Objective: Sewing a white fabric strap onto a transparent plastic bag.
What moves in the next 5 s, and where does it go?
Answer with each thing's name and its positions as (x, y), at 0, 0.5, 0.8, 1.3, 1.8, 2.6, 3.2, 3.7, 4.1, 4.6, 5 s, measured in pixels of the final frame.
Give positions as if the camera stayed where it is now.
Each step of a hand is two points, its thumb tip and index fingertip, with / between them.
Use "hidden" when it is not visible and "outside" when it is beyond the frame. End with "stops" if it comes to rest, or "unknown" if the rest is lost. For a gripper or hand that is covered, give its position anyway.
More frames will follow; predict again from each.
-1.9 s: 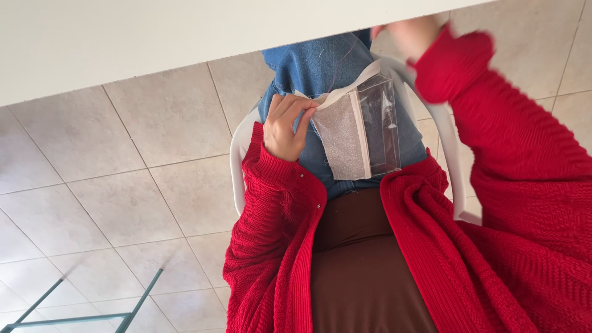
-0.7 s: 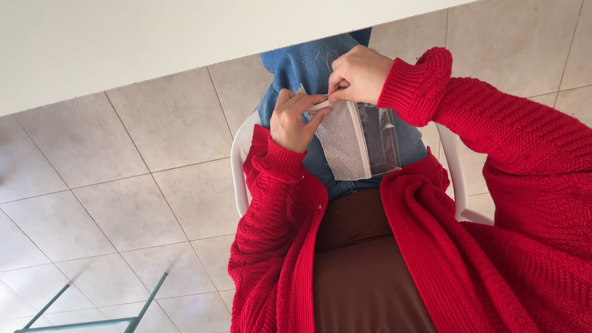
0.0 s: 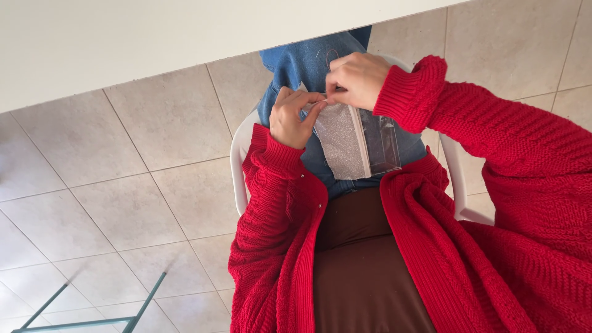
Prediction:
clear plastic pouch with glitter panel: (355, 137) (354, 136) (354, 134) (354, 135) (354, 136) (354, 139) (354, 141) (352, 119) (355, 131) (352, 126) (353, 137)
white fabric strap: (324, 100) (338, 97) (339, 96) (339, 96) (338, 99) (318, 98) (308, 109) (351, 84) (350, 85) (348, 79) (316, 106)
sewing needle with thread: hidden (329, 87) (332, 90) (333, 89) (332, 92) hidden hidden hidden (376, 186) hidden hidden
left hand: (324, 102)/(323, 103) (324, 104)/(323, 102) (324, 104)/(322, 104) (323, 104)/(321, 103) (325, 106)/(324, 103) (323, 109)/(324, 104) (321, 106)/(320, 102) (317, 106)/(316, 102) (318, 109)/(318, 103) (309, 111)/(305, 98) (305, 112)/(306, 103)
right hand: (329, 94)/(333, 94) (350, 77)/(327, 83) (338, 75)/(341, 84) (335, 76)/(342, 86) (332, 83)/(341, 90) (323, 87)/(331, 95) (323, 86)/(320, 94) (326, 180)/(325, 177) (394, 209)/(390, 209) (378, 145)/(374, 146) (323, 98)/(330, 95)

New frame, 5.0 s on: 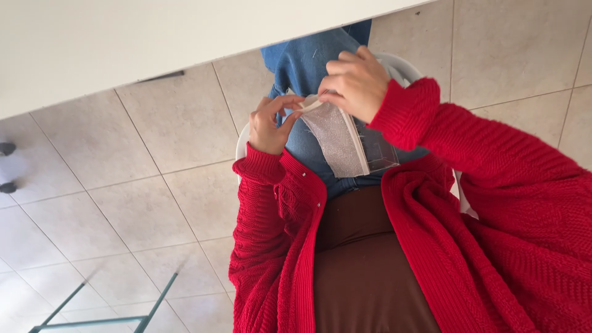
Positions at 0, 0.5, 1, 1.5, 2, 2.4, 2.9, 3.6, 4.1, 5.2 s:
clear plastic pouch with glitter panel: (351, 135) (352, 134) (352, 135) (350, 135) (343, 143) (342, 144) (341, 144) (344, 148) (347, 154) (355, 132)
white fabric strap: (313, 105) (320, 95) (324, 95) (333, 95) (351, 82) (352, 84) (352, 84) (350, 80) (351, 84) (359, 85)
sewing needle with thread: hidden hidden hidden hidden (326, 111) (329, 108) hidden hidden hidden (355, 37)
left hand: (301, 111)/(303, 102) (324, 101)/(322, 98) (322, 99)/(322, 95) (323, 100)/(321, 101) (323, 103)/(322, 102) (324, 103)/(323, 103) (323, 101)/(323, 104) (327, 107)/(326, 109) stops
right hand: (320, 97)/(327, 94) (327, 95)/(333, 93) (330, 99)/(339, 94) (332, 79)/(330, 73) (334, 117)/(329, 118) (334, 114)/(327, 121) (335, 115)/(325, 119) (334, 110)/(326, 123) (338, 115)/(327, 125) (355, 33)/(353, 29)

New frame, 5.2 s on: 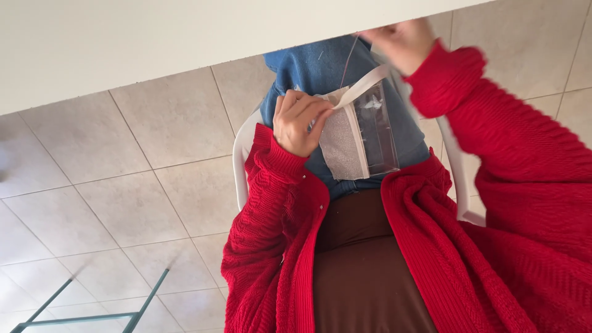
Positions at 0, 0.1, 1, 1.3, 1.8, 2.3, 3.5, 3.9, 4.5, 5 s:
clear plastic pouch with glitter panel: (356, 134) (356, 133) (357, 133) (354, 134) (352, 134) (352, 135) (353, 138) (353, 138) (351, 138) (343, 164)
white fabric strap: (361, 86) (358, 84) (357, 87) (344, 95) (344, 95) (353, 92) (351, 96) (349, 99) (346, 99) (361, 84)
sewing needle with thread: (357, 36) (362, 32) (345, 82) (344, 84) (342, 87) (341, 89) hidden hidden hidden hidden
left hand: (329, 107)/(329, 106) (328, 106)/(327, 104) (342, 97)/(341, 91) (339, 97)/(338, 94) (339, 95)/(337, 94) (339, 98)/(337, 100) (337, 101)/(337, 103) (337, 101)/(337, 103) (335, 100)/(336, 100) (334, 99)/(334, 98)
right hand: (357, 32)/(356, 27) (381, 21)/(375, 33) (348, 72)/(351, 71) (347, 93)/(350, 89) (349, 91)/(353, 88) (360, 71)/(346, 80) (349, 73)/(347, 86) (344, 74)/(342, 89) (347, 76)/(342, 86) (332, 147)/(333, 146)

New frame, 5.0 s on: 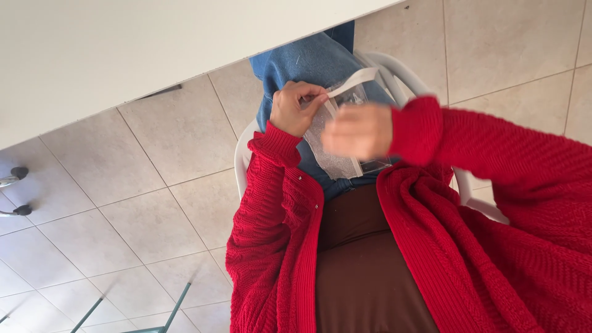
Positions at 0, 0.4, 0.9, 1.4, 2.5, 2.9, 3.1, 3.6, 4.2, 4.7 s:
clear plastic pouch with glitter panel: (340, 161) (345, 125) (342, 129) (348, 139) stops
sewing needle with thread: hidden hidden hidden (349, 102) (343, 102) (340, 104) (339, 105) (337, 109) (344, 107) (344, 104)
left hand: (326, 97)/(326, 96) (326, 96)/(323, 91) (340, 91)/(342, 85) (339, 95)/(340, 87) (336, 100)/(335, 96) (337, 102)/(337, 97) (339, 98)/(337, 94) stops
right hand: (322, 144)/(325, 143) (356, 164)/(358, 162) (355, 167)/(352, 169) (357, 112)/(356, 107) (349, 109)/(350, 110) (347, 105)/(348, 106) (345, 109)/(347, 105) (345, 116)/(348, 109) (349, 113)/(355, 121) (351, 112)/(355, 119)

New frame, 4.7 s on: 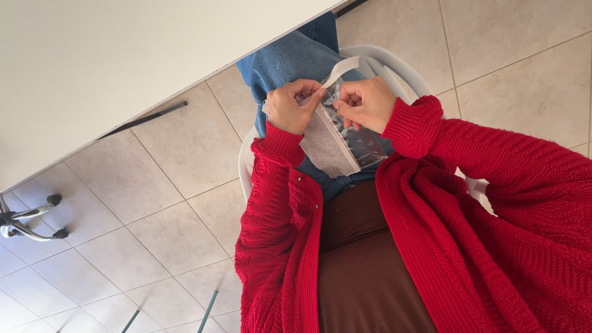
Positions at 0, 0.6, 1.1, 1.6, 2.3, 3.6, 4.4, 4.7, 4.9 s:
clear plastic pouch with glitter panel: (339, 137) (342, 139) (344, 137) (344, 133) (341, 134) (331, 123) (322, 112) (312, 103) (301, 111)
white fabric strap: (341, 68) (337, 65) (344, 74) (352, 83) (346, 76) (343, 68) (325, 38) (290, 33) (278, 40)
sewing needle with thread: (330, 101) hidden hidden (332, 87) hidden hidden hidden hidden hidden
left hand: (325, 91)/(322, 89) (326, 92)/(324, 91) (327, 93)/(326, 91) (330, 97)/(329, 99) (324, 94)/(327, 91) (278, 103)/(279, 88) (307, 128)/(304, 133) (308, 140)/(308, 138) (297, 123)/(285, 102)
right hand: (339, 108)/(343, 115) (332, 101)/(338, 110) (331, 88)/(338, 84) (335, 81)/(332, 81) (368, 4)/(370, 15) (351, 59)/(343, 49) (335, 146)/(348, 124) (319, 142)/(329, 139) (317, 150)/(325, 152)

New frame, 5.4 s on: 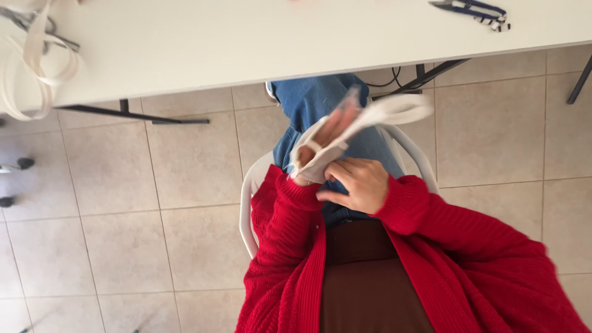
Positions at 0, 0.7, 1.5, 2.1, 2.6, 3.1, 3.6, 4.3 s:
clear plastic pouch with glitter panel: (325, 142) (325, 164) (327, 172) (325, 163) (328, 167) (331, 167) (331, 168) (340, 149)
white fabric strap: (384, 111) (395, 152) (381, 146) (355, 159) (356, 169) (357, 170) (355, 176) (356, 163)
left hand: (324, 133)/(349, 108) (305, 192)/(334, 131) (330, 199)/(341, 169) (290, 167)/(330, 126) (286, 186)/(335, 137) (286, 171)/(342, 131) (295, 169)/(349, 140) (286, 165)/(291, 163)
right hand: (324, 182)/(335, 174) (354, 134)/(369, 105) (347, 144)/(354, 115) (375, 154)/(374, 149) (379, 151)/(376, 155) (377, 153)/(378, 157) (378, 163)/(376, 164) (385, 142)/(390, 148)

